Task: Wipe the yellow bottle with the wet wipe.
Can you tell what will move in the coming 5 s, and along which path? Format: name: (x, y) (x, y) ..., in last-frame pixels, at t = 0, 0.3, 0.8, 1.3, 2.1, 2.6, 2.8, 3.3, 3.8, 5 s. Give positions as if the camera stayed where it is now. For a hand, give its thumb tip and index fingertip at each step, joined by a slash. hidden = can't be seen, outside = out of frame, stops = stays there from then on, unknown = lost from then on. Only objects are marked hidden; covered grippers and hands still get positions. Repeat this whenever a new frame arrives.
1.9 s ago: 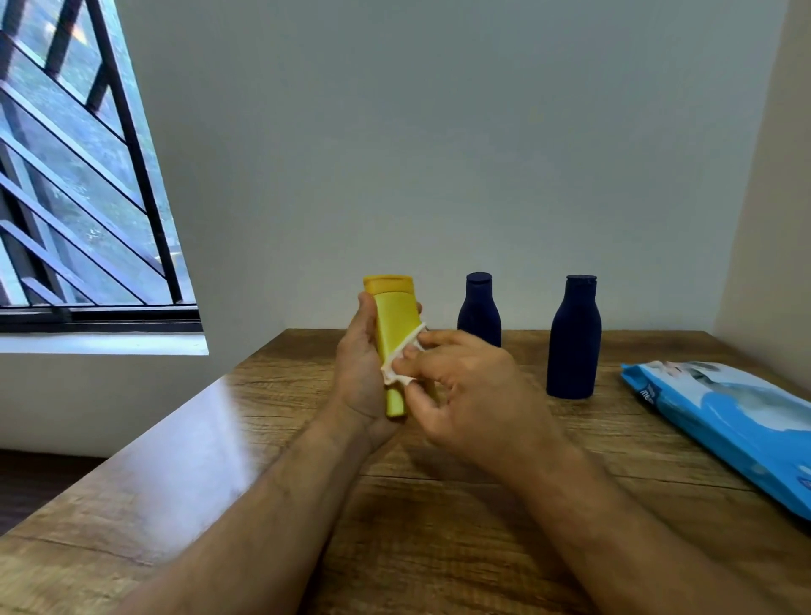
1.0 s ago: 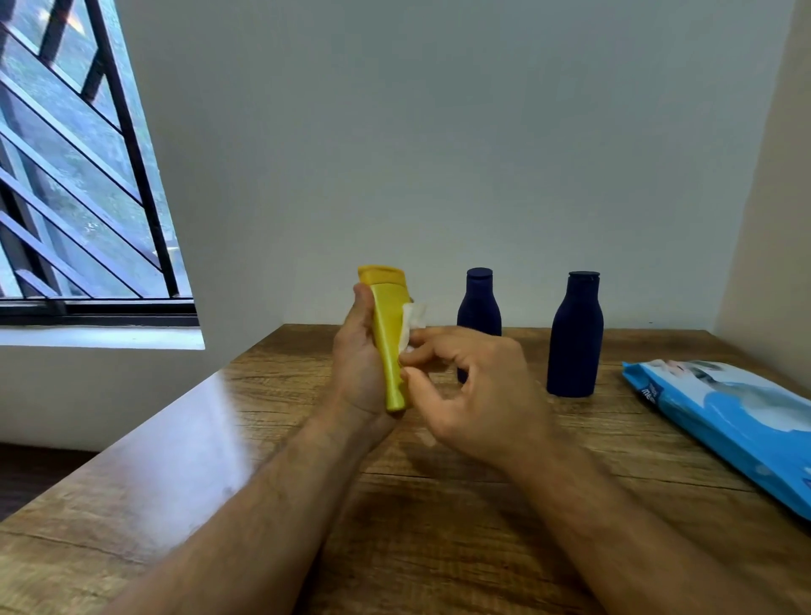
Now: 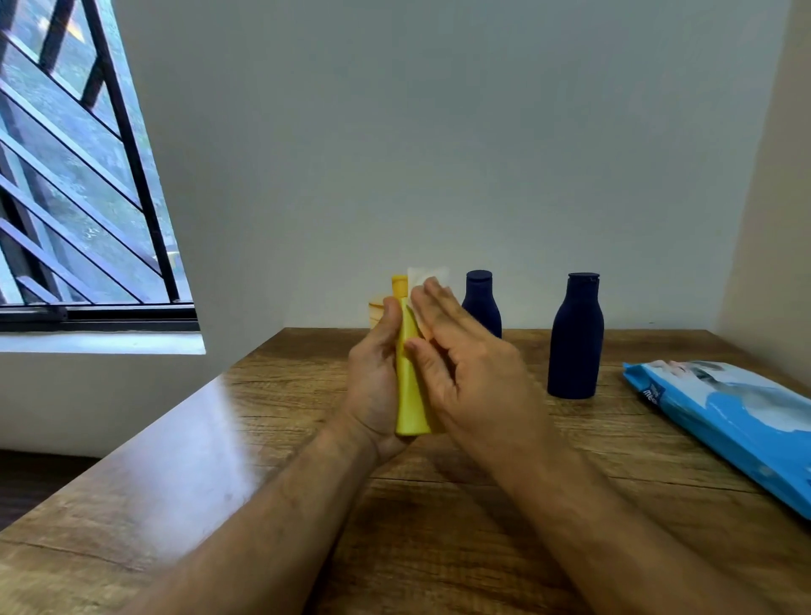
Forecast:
yellow lotion bottle: (407, 355) (422, 359) (431, 359) (429, 358) (354, 321) (379, 335) (386, 332) (381, 328) (397, 325) (431, 354)
white wet wipe: (426, 284) (433, 283) (455, 276) (445, 281) (370, 363) (403, 359) (427, 339) (413, 351) (432, 334) (439, 297)
left hand: (396, 298)/(458, 306) (406, 303)/(469, 306) (404, 305)/(476, 309) (405, 300)/(476, 311) (320, 271)/(377, 290) (355, 280)/(406, 304) (385, 281)/(410, 299) (386, 278)/(390, 288) (404, 287)/(410, 286) (420, 300)/(467, 306)
right hand: (410, 335)/(412, 278) (437, 334)/(431, 284) (459, 325)/(460, 276) (453, 331)/(443, 281) (394, 401)/(361, 370) (416, 388)/(387, 368) (443, 337)/(424, 317) (424, 373)/(401, 354) (438, 355)/(418, 333) (449, 323)/(438, 287)

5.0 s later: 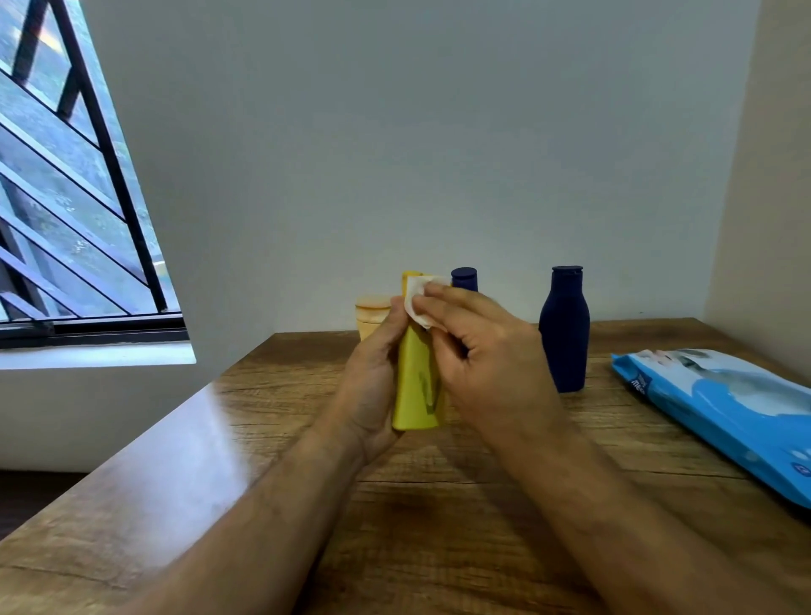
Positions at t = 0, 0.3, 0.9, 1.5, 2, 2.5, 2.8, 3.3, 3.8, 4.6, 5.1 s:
yellow lotion bottle: (417, 354) (360, 328) (397, 325) (419, 355) (420, 359) (422, 350) (416, 348) (416, 362) (414, 332) (403, 346) (398, 344)
white wet wipe: (421, 297) (377, 371) (389, 343) (427, 303) (416, 301) (443, 294) (450, 299) (437, 315) (468, 294) (423, 307) (418, 303)
left hand: (403, 300)/(451, 304) (319, 283)/(380, 294) (362, 297)/(427, 319) (393, 309)/(438, 312) (402, 315)/(414, 275) (403, 311)/(434, 293) (432, 314)/(407, 273) (422, 326)/(427, 305) (427, 351)/(436, 301) (408, 364)/(432, 336) (406, 363)/(426, 331)
right hand: (432, 322)/(420, 286) (393, 394)/(366, 373) (402, 375)/(382, 347) (436, 326)/(424, 295) (416, 320)/(410, 286) (456, 313)/(449, 286) (456, 304)/(450, 285) (446, 318)/(439, 298) (478, 298)/(476, 270) (452, 321)/(429, 294) (451, 320)/(424, 300)

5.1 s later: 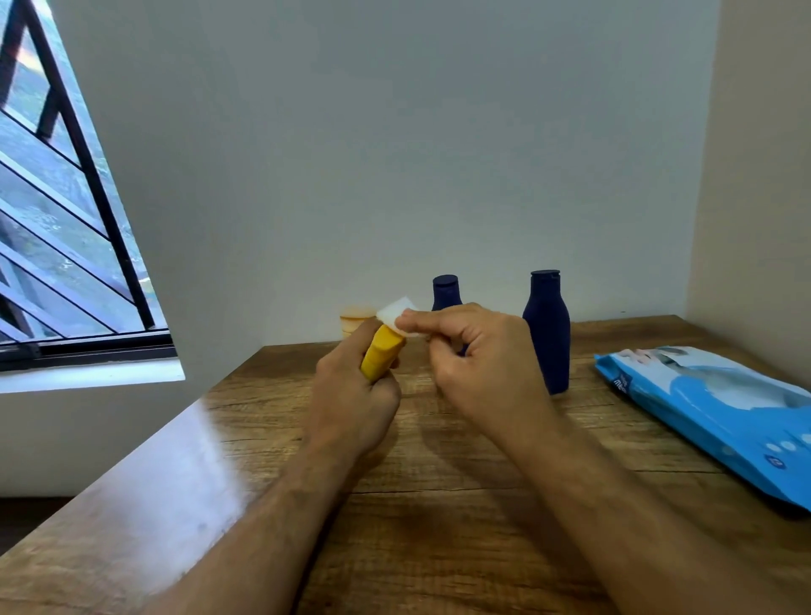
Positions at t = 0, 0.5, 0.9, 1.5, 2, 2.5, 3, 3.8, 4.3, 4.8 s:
yellow lotion bottle: (380, 354) (382, 354) (381, 351) (382, 360) (399, 378) (399, 367) (395, 367) (399, 343) (373, 338) (377, 339)
white wet wipe: (397, 313) (407, 329) (408, 323) (427, 321) (398, 341) (404, 330) (425, 312) (442, 324) (426, 330) (371, 364)
left hand: (389, 372)/(407, 340) (388, 374)/(405, 344) (387, 368)/(403, 339) (408, 383)/(404, 336) (408, 366)/(404, 331) (428, 352)/(433, 326) (390, 323)/(425, 320) (440, 362)/(414, 302) (398, 338)/(396, 314) (395, 351)/(395, 342)
right hand: (430, 328)/(402, 310) (421, 334)/(395, 314) (427, 328)/(403, 303) (445, 323)/(424, 289) (418, 344)/(392, 310) (411, 336)/(397, 306) (441, 323)/(424, 293) (433, 315)/(427, 304) (436, 307)/(428, 299) (378, 369)/(358, 346)

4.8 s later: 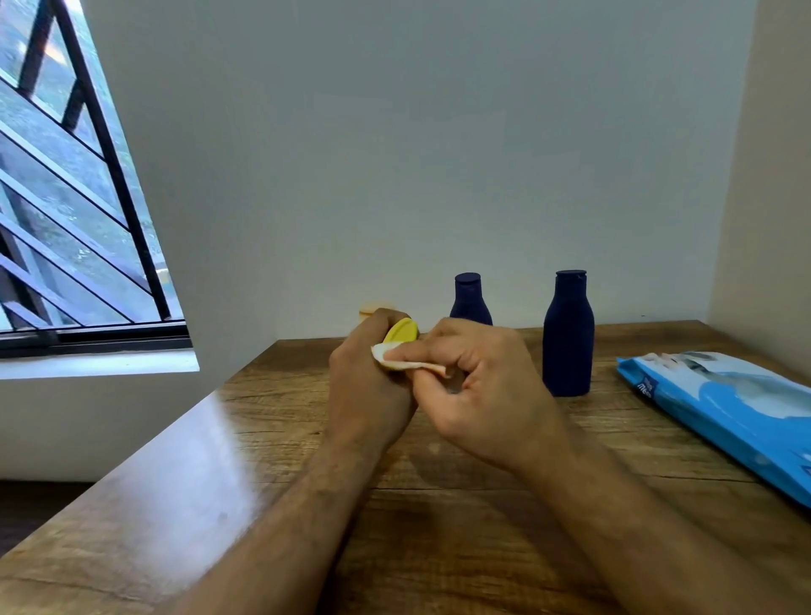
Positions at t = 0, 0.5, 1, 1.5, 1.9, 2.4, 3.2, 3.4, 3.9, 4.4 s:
yellow lotion bottle: (400, 335) (402, 334) (405, 350) (417, 349) (442, 339) (416, 338) (437, 353) (389, 327) (313, 328) (311, 343)
white wet wipe: (398, 360) (401, 359) (441, 322) (434, 327) (475, 302) (462, 320) (489, 310) (444, 345) (429, 375) (419, 381)
left hand: (418, 348)/(419, 338) (429, 351)/(420, 332) (407, 306)/(402, 302) (411, 314)/(411, 303) (465, 356)/(449, 298) (457, 346)/(433, 315) (445, 389)/(450, 356) (424, 361)/(402, 341) (350, 337)/(307, 323) (348, 354)/(299, 346)
right hand: (405, 365)/(385, 341) (415, 360)/(390, 339) (458, 325)/(437, 299) (440, 333)/(425, 312) (486, 302)/(470, 282) (457, 311)/(446, 299) (480, 307)/(466, 296) (452, 334)/(439, 320) (430, 366)/(416, 353) (420, 372)/(408, 360)

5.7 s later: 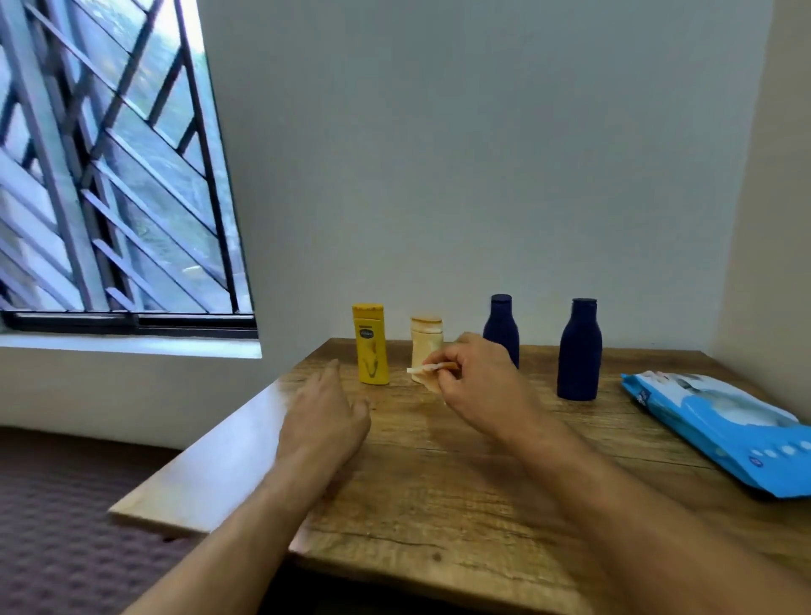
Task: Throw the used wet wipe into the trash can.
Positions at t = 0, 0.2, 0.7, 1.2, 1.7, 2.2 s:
white wet wipe: (427, 373) (333, 396) outside hidden hidden hidden
left hand: (362, 395)/(332, 359) (260, 422)/(240, 362) outside outside outside outside
right hand: (436, 365)/(420, 363) (344, 391)/(328, 382) outside outside outside outside

